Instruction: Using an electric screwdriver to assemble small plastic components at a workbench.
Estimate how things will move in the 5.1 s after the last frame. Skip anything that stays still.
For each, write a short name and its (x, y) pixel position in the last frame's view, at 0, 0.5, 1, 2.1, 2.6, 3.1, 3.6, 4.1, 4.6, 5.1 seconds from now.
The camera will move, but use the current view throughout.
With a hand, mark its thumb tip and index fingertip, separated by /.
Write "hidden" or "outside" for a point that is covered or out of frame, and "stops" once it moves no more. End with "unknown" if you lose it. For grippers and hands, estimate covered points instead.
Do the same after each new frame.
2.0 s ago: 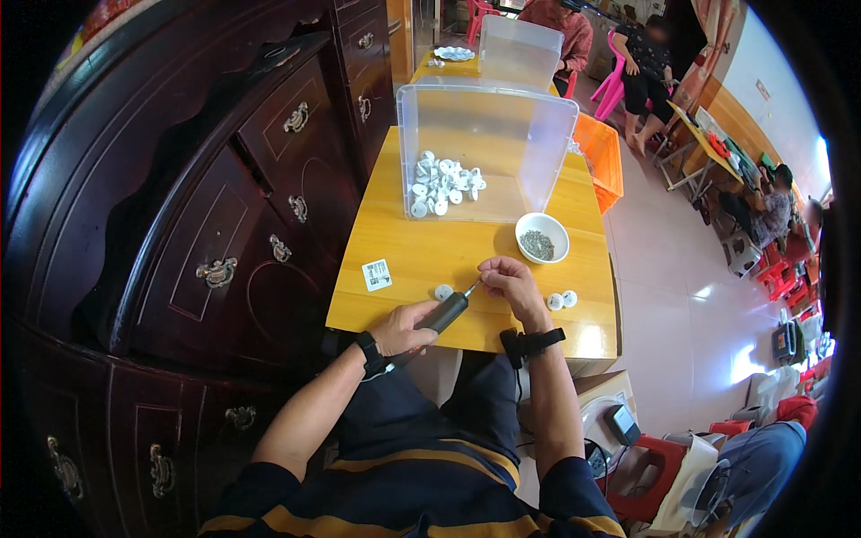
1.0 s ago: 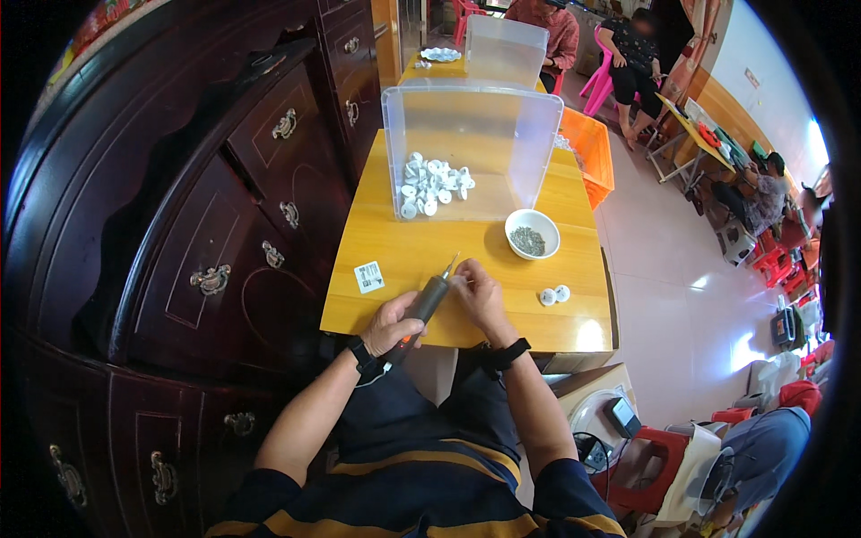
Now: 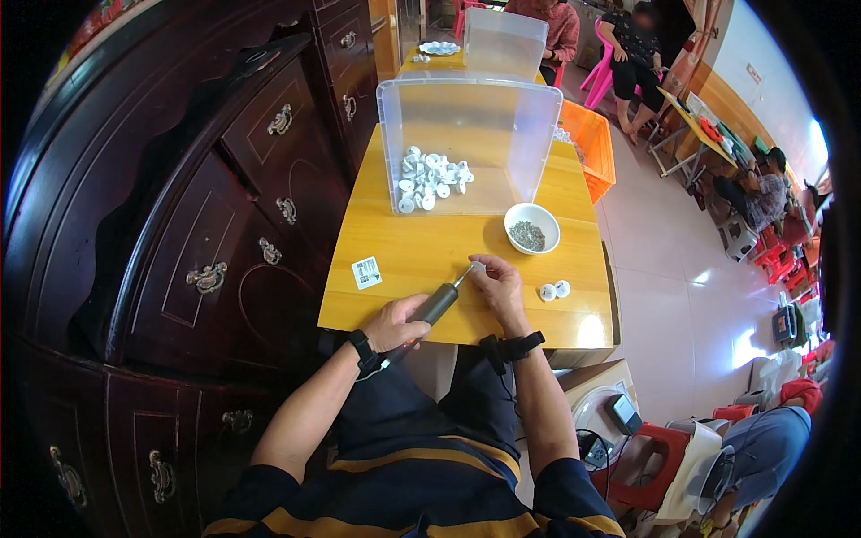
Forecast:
right hand: (472, 267)/(472, 259) (471, 269)/(471, 259) (470, 273)/(472, 262) (468, 274)/(469, 264) (469, 275)/(469, 263) (474, 271)/(474, 263) (537, 284)/(537, 279) (610, 270)/(613, 254) (470, 219)/(476, 196) (443, 176)/(448, 160)

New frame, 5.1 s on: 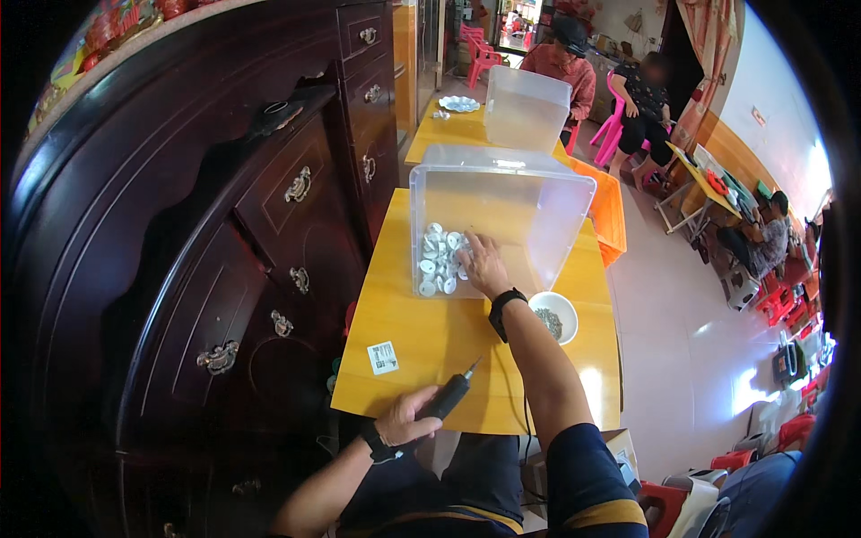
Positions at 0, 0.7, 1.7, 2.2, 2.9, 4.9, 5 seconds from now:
dark grey electric screwdriver: (445, 398) (447, 395) (442, 383) (441, 382) (440, 381) (446, 389) (446, 389)
bunch of white plastic parts: (457, 256) (448, 283) (468, 349) (460, 344) stops
left hand: (440, 423)/(450, 395) (442, 420)/(451, 394) (439, 408)/(448, 384) (437, 405)/(447, 379) (436, 405)/(444, 379) (439, 413)/(452, 387) (439, 414)/(452, 387)
right hand: (460, 251)/(465, 234) (456, 275)/(460, 261) (486, 348)/(493, 327) outside outside (494, 344)/(490, 343) (491, 346)/(488, 345)

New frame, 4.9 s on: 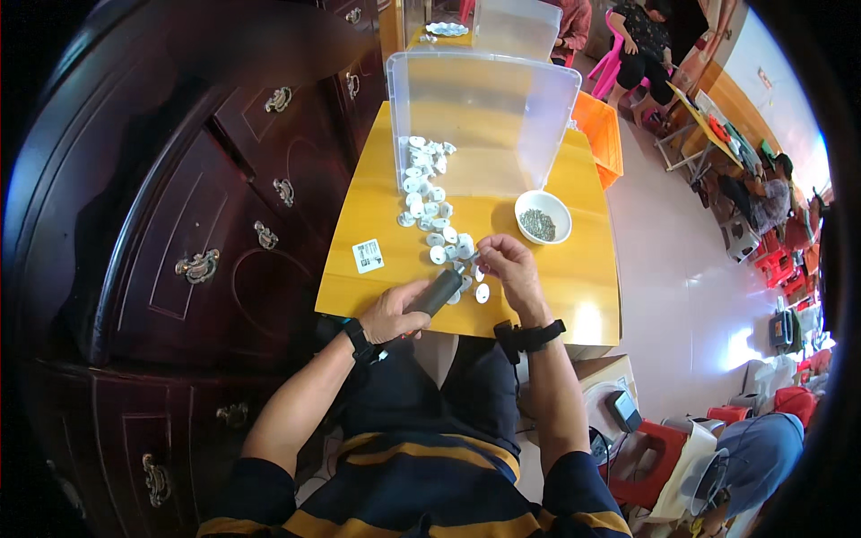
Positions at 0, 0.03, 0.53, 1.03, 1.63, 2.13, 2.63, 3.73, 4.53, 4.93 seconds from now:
small round white plastic part: (482, 292) (482, 292) (482, 292) (482, 292) (482, 292) (476, 290) (493, 273) stops
right hand: (485, 245)/(482, 245) (483, 248)/(480, 247) (482, 247)/(481, 243) (481, 251)/(481, 245) (484, 251)/(485, 242) (477, 300)/(485, 283) (489, 277)/(492, 269) (494, 272)/(493, 260) (490, 277)/(490, 265) (492, 280)/(492, 264)

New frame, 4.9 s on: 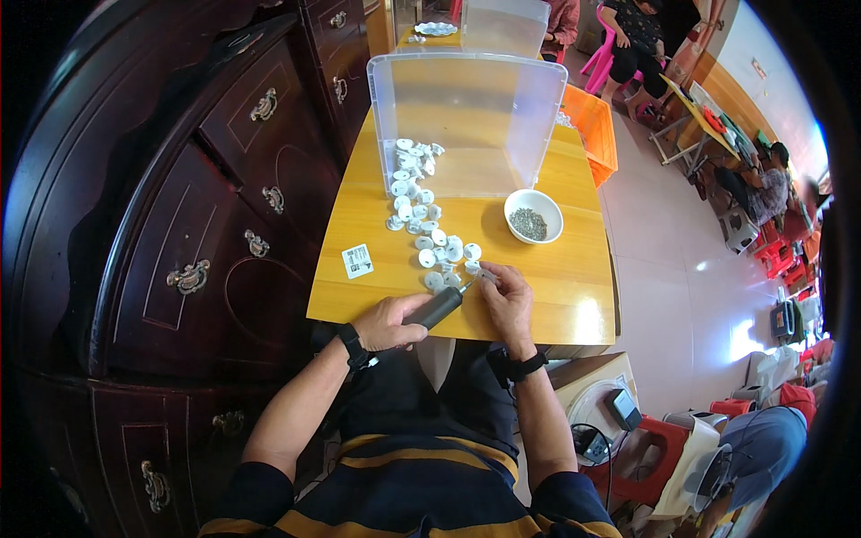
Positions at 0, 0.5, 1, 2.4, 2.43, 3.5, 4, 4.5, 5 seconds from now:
dark grey electric screwdriver: (436, 309) (435, 310) (434, 303) (426, 294) (426, 293) (434, 308) (434, 312) (423, 317) (421, 321)
small round white plastic part: (488, 276) (488, 278) (499, 270) (521, 273) stops
left hand: (423, 332)/(442, 304) (423, 333)/(440, 303) (424, 329)/(439, 300) (420, 320)/(435, 295) (420, 320)/(435, 295) (421, 334)/(440, 302) (421, 340)/(441, 306) (410, 344)/(429, 309) (407, 349)/(425, 313)
right hand: (484, 281)/(484, 265) (484, 282)/(483, 266) (493, 274)/(497, 257) (458, 267)/(461, 265) (457, 267)/(462, 266) (482, 264)/(482, 262) (483, 275)/(485, 268) (475, 277)/(476, 270) (471, 281)/(472, 274)

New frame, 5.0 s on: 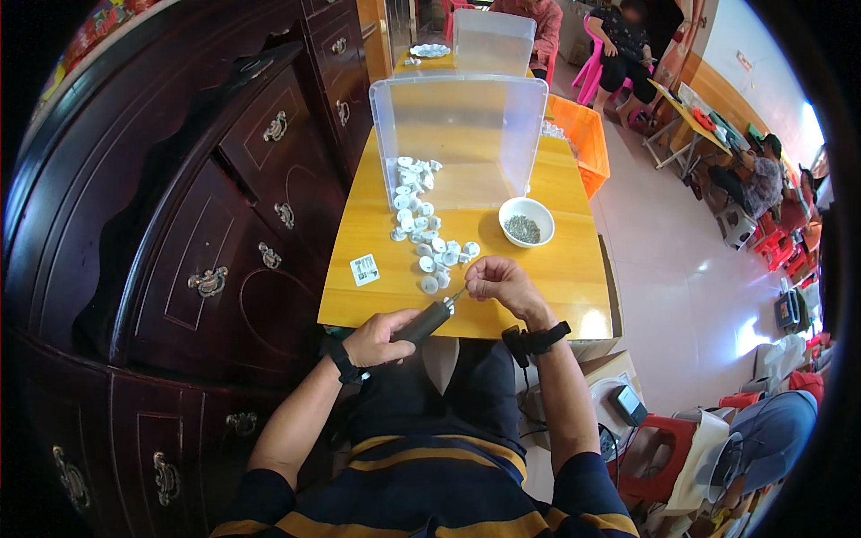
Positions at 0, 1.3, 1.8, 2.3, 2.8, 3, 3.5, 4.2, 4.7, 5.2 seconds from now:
dark grey electric screwdriver: (424, 324) (430, 349) (394, 347) (423, 352) (435, 349) stops
small round white plastic part: hidden (446, 305) (446, 303) (470, 295) (474, 300) stops
left hand: (412, 350)/(428, 317) (422, 372)/(437, 347) (394, 369)/(403, 344) (421, 375)/(426, 344) (433, 372)/(437, 347) (433, 372)/(437, 348) (433, 370)/(437, 346) (431, 370)/(441, 349) (432, 368)/(442, 341) (433, 366)/(442, 340)
right hand: (469, 285)/(470, 278) (465, 306)/(463, 302) (444, 308)/(443, 294) (465, 300)/(464, 291) (470, 304)/(468, 291) stops

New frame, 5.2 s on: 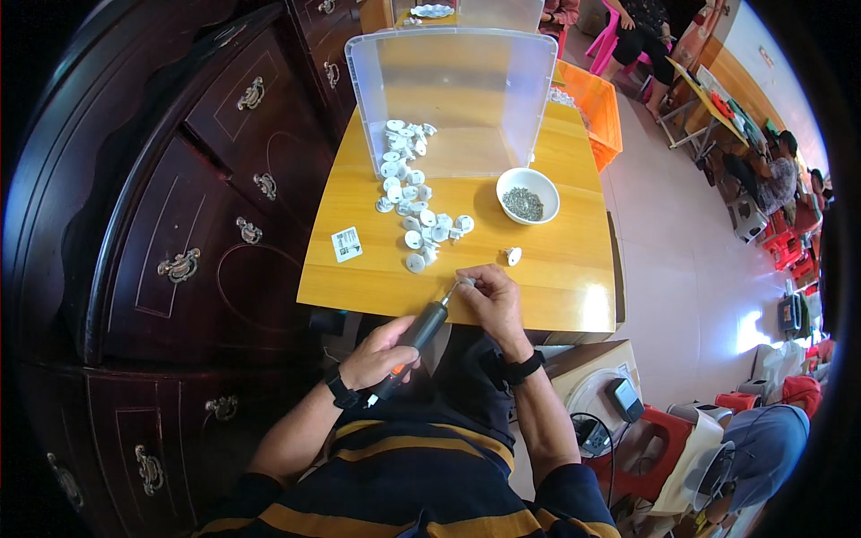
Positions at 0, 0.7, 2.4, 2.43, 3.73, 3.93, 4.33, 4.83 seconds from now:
dark grey electric screwdriver: (422, 328) (426, 325) (446, 275) stops
small round white plastic part: (465, 282) (468, 279) hidden hidden (570, 262) stops
left hand: (417, 352)/(429, 322) (420, 350)/(433, 323) (434, 301)/(445, 268) stops
right hand: (462, 287)/(462, 275) (462, 281)/(463, 274) (519, 206)/(521, 205) (519, 207)/(521, 205) (492, 227)/(492, 223) (489, 226)/(489, 221) (491, 229)/(491, 224) (522, 247)/(524, 234)

